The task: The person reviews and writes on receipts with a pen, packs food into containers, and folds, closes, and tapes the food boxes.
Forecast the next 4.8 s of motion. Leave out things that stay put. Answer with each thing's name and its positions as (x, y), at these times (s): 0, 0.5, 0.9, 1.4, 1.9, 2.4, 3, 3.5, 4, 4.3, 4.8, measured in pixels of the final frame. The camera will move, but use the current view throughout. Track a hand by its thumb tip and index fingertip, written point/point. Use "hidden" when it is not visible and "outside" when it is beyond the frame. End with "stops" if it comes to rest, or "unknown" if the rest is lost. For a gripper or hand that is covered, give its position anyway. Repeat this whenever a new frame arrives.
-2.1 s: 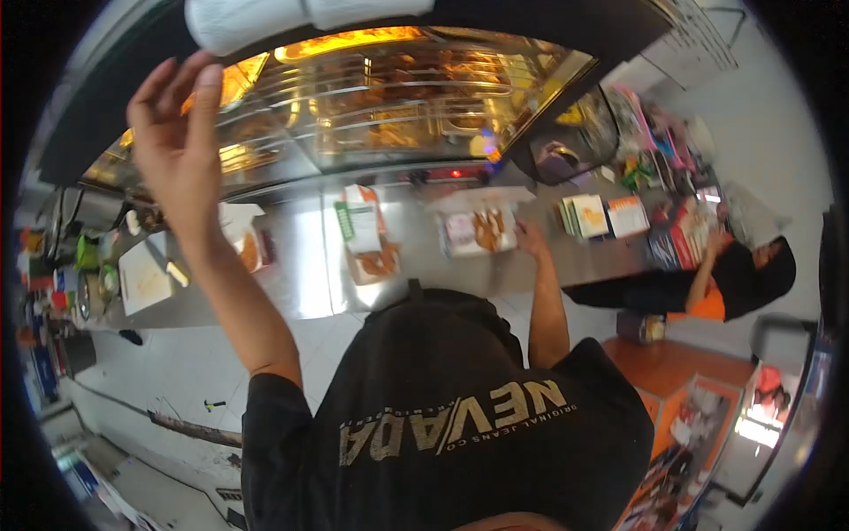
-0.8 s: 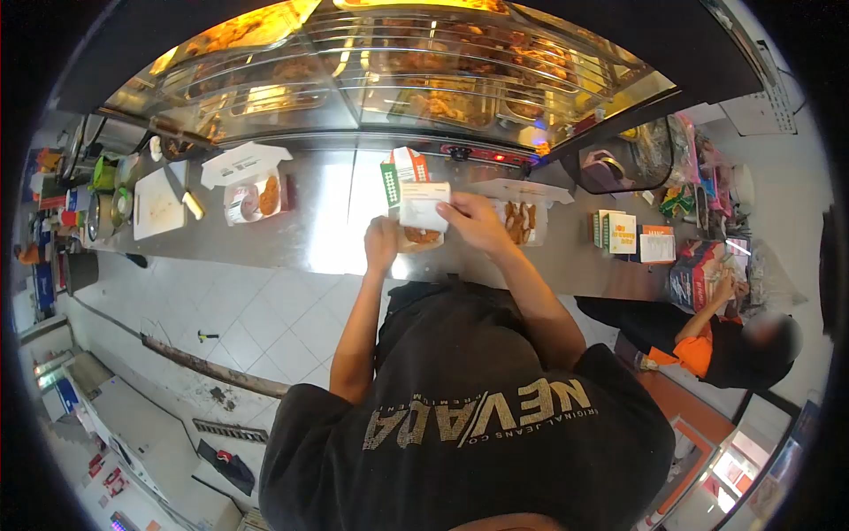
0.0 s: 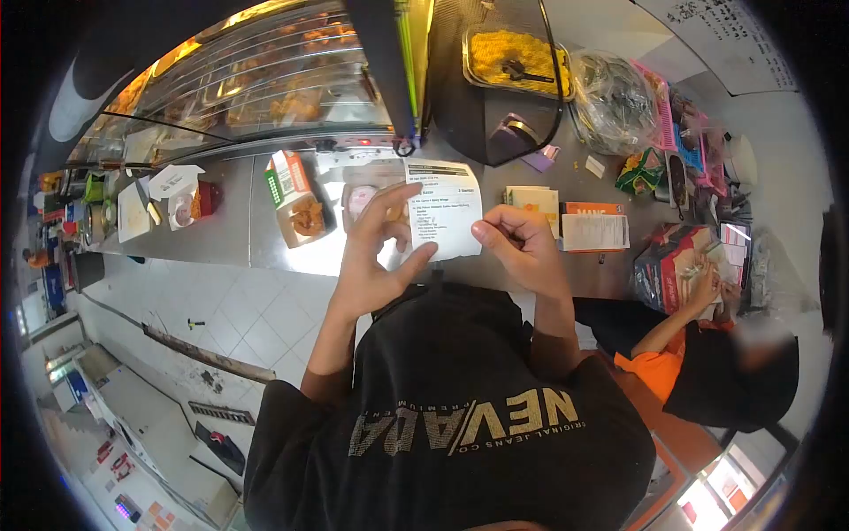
short white printed receipt: (444, 210) (659, 186) (672, 159) (627, 112) (511, 183) (493, 264) (537, 291) (623, 285) (693, 387) (680, 392) (688, 380)
clear ballpoint pen: hidden hidden hidden hidden hidden hidden hidden (631, 309) (621, 297) (596, 309) (612, 316)
left hand: (430, 250)/(416, 188) (514, 245)/(506, 179) (520, 235)/(516, 167) (503, 235)/(499, 159) (450, 239)/(431, 211) (451, 278)/(441, 267) (479, 288)/(471, 272) (519, 280)/(515, 245) (525, 277)/(534, 245) (520, 279)/(524, 244) (527, 282)/(536, 249)
right hand: (476, 227)/(476, 237) (548, 222)/(549, 233) (558, 216)/(559, 229) (554, 212)/(548, 223) (596, 149)/(601, 149) (537, 272)/(539, 271) (602, 250)/(609, 246) (633, 306)/(627, 284) (583, 285)/(600, 284) (552, 280)/(570, 285) (570, 284)/(591, 290)

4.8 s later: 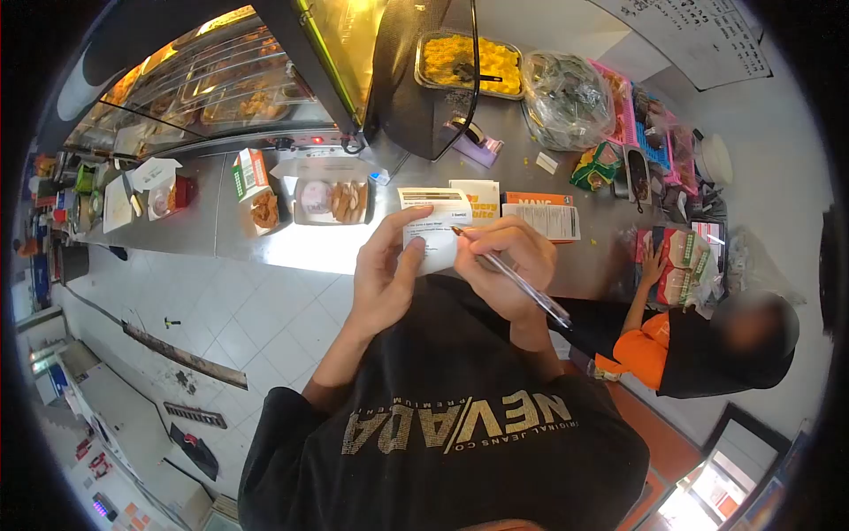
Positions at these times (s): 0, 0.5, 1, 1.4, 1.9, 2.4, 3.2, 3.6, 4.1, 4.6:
short white printed receipt: (435, 228) (440, 233) (441, 228) (441, 226) (441, 222) (441, 226) (438, 218) (442, 216) (450, 218) (547, 190)
clear ballpoint pen: (512, 276) (523, 275) (530, 250) (549, 256) (503, 286) (506, 281) (508, 273) (477, 282) (585, 239) hidden
left hand: (422, 244)/(429, 211) (425, 244)/(433, 213) (428, 244)/(429, 213) (435, 259)/(424, 210) (436, 262)/(425, 213) (433, 257)/(426, 209) (433, 252)/(430, 200) (430, 248)/(423, 186) (440, 244)/(429, 180) (541, 201)/(534, 166)
right hand: (461, 242)/(481, 245) (475, 234)/(490, 236) (478, 234)/(506, 232) (546, 217)/(522, 212) (462, 258)/(473, 257) (464, 245)/(480, 248) (464, 233)/(480, 235) (433, 245)/(447, 245) (558, 213)/(552, 212) (667, 142)/(673, 138)

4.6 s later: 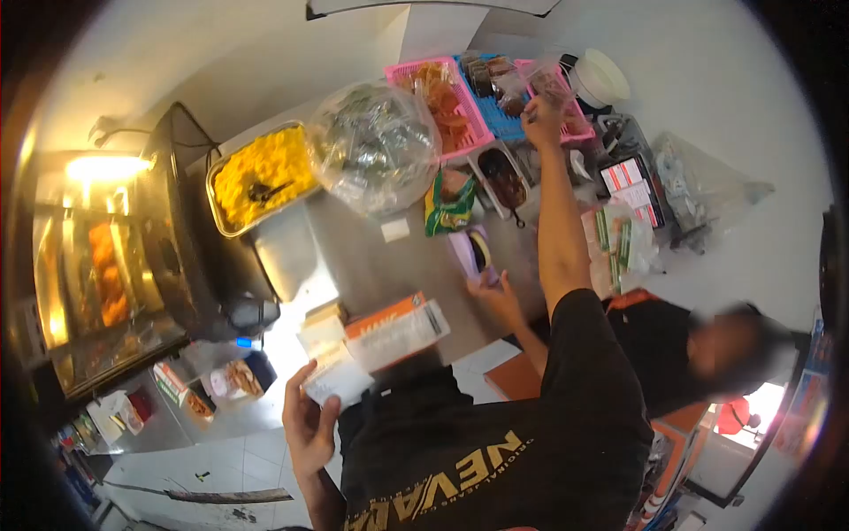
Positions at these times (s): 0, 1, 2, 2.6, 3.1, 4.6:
short white printed receipt: (338, 380) (337, 376) (251, 479) (268, 425) (241, 495) (310, 258)
clear ballpoint pen: hidden hidden (281, 403) (267, 412) (258, 418) (277, 212)
small clear packet of greens: hidden hidden hidden (396, 148) (230, 423) hidden
left hand: (336, 400)/(313, 362) (344, 397)/(310, 363) (264, 493)/(240, 473) (279, 444)/(260, 420) (251, 506)/(233, 492) (310, 253)/(303, 246)
right hand: (524, 112)/(528, 103) (517, 94)/(519, 87) (265, 411)/(277, 400) (377, 139)/(388, 137) (235, 420)/(230, 411) (266, 193)/(267, 192)

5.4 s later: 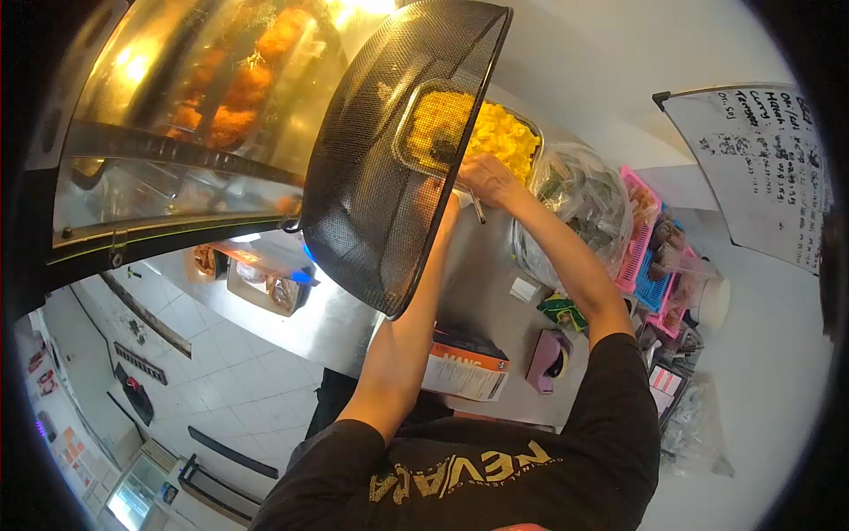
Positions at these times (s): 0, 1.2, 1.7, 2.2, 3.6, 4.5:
short white printed receipt: (460, 198) (466, 197) (468, 339) (268, 420) (289, 418) (334, 362)
clear ballpoint pen: (475, 202) hidden (564, 139) (504, 379) hidden (449, 434)
black serving spoon: (448, 154) (477, 159) (521, 136) (430, 349) (523, 236) (473, 172)
scoop of scrambled egg: hidden hidden (500, 128) (408, 337) (275, 275) (275, 275)
left hand: (449, 177)/(444, 182) (440, 179)/(432, 180) (471, 367)/(475, 345) (265, 425)/(271, 415) (286, 423)/(281, 406) (326, 366)/(327, 345)
right hand: (459, 177)/(462, 175) (487, 161)/(496, 153) (531, 148)/(555, 144) (427, 378)/(463, 393) (512, 274)/(518, 272) (417, 423)/(417, 419)

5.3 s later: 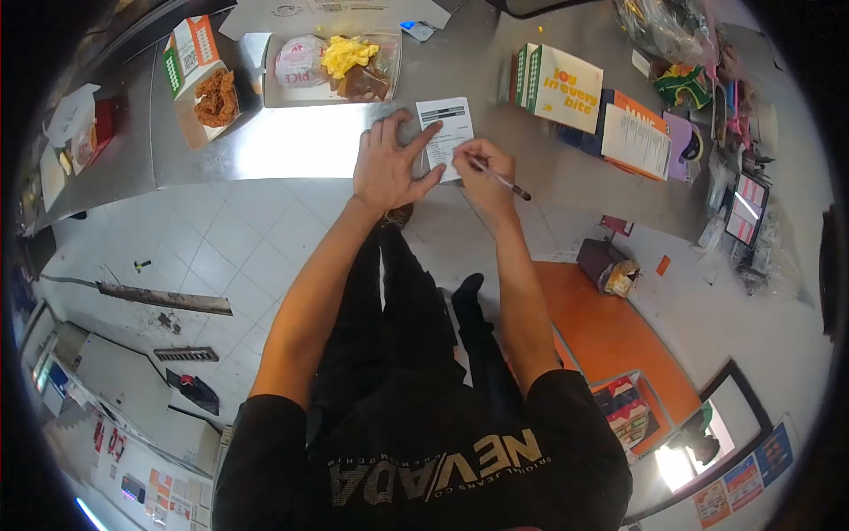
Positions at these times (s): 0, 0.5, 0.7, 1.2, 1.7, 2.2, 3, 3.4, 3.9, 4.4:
short white printed receipt: (447, 135) (446, 136) (447, 136) (447, 132) (449, 136) (436, 122) (378, 145) stops
clear ballpoint pen: (492, 174) (498, 176) (502, 175) (485, 186) (514, 156) (498, 95) stops
orange Mang Katsu meal box: (330, 68) (330, 68) (330, 68) (330, 68) (330, 68) (330, 68) (330, 68) (335, 89) (340, 80) (335, 81)
left hand: (439, 168)/(439, 124) (440, 170)/(440, 126) (440, 175)/(439, 126) (440, 179)/(440, 125) (443, 182)/(439, 125) (423, 170)/(417, 117) (262, 110)/(257, 112) (273, 112)/(259, 113) (287, 40)/(268, 16) (276, 31)/(271, 24)
right hand: (455, 153)/(458, 151) (462, 157)/(463, 156) (462, 160)/(466, 157) (452, 170)/(454, 166) (480, 169)/(496, 178) (432, 158)/(437, 141) (411, 86)/(421, 84) (435, 87)/(454, 83) (400, 53)/(401, 23) (394, 26)/(410, 14)

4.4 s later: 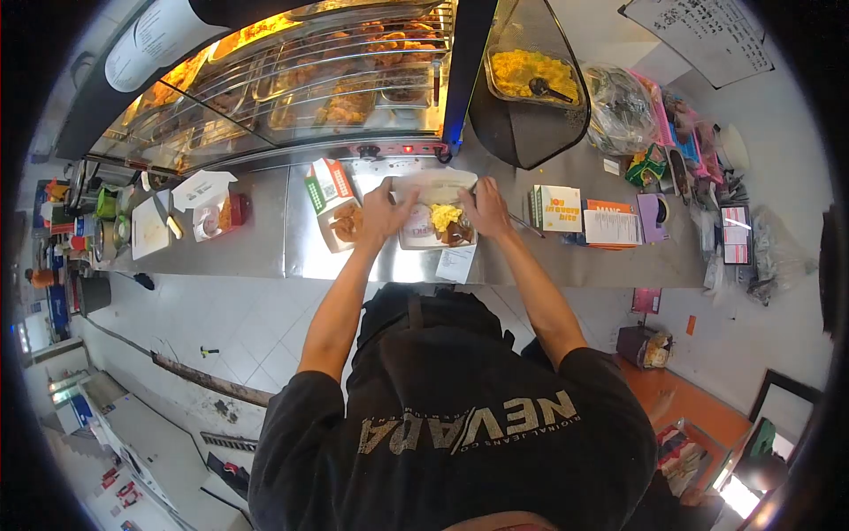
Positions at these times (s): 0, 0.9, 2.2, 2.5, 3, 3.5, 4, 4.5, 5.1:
short white printed receipt: (455, 263) (455, 263) (455, 263) (455, 263) (456, 265) (472, 270) (432, 220) (438, 222) (430, 222)
left hand: (409, 191)/(402, 185) (401, 224)/(396, 211) (421, 248)/(401, 210) (418, 247)/(427, 204) (430, 250)/(435, 210) (481, 271)/(478, 267) (428, 218)/(427, 198) (434, 226)/(438, 222) (448, 268)/(443, 222)
right hand: (464, 191)/(471, 182) (472, 219)/(475, 205) (472, 251)/(463, 212) (463, 249)/(445, 212) (463, 259)/(475, 236) (492, 282)/(493, 273) (465, 221)/(469, 224) (635, 272)/(643, 270) (659, 225)/(649, 230)

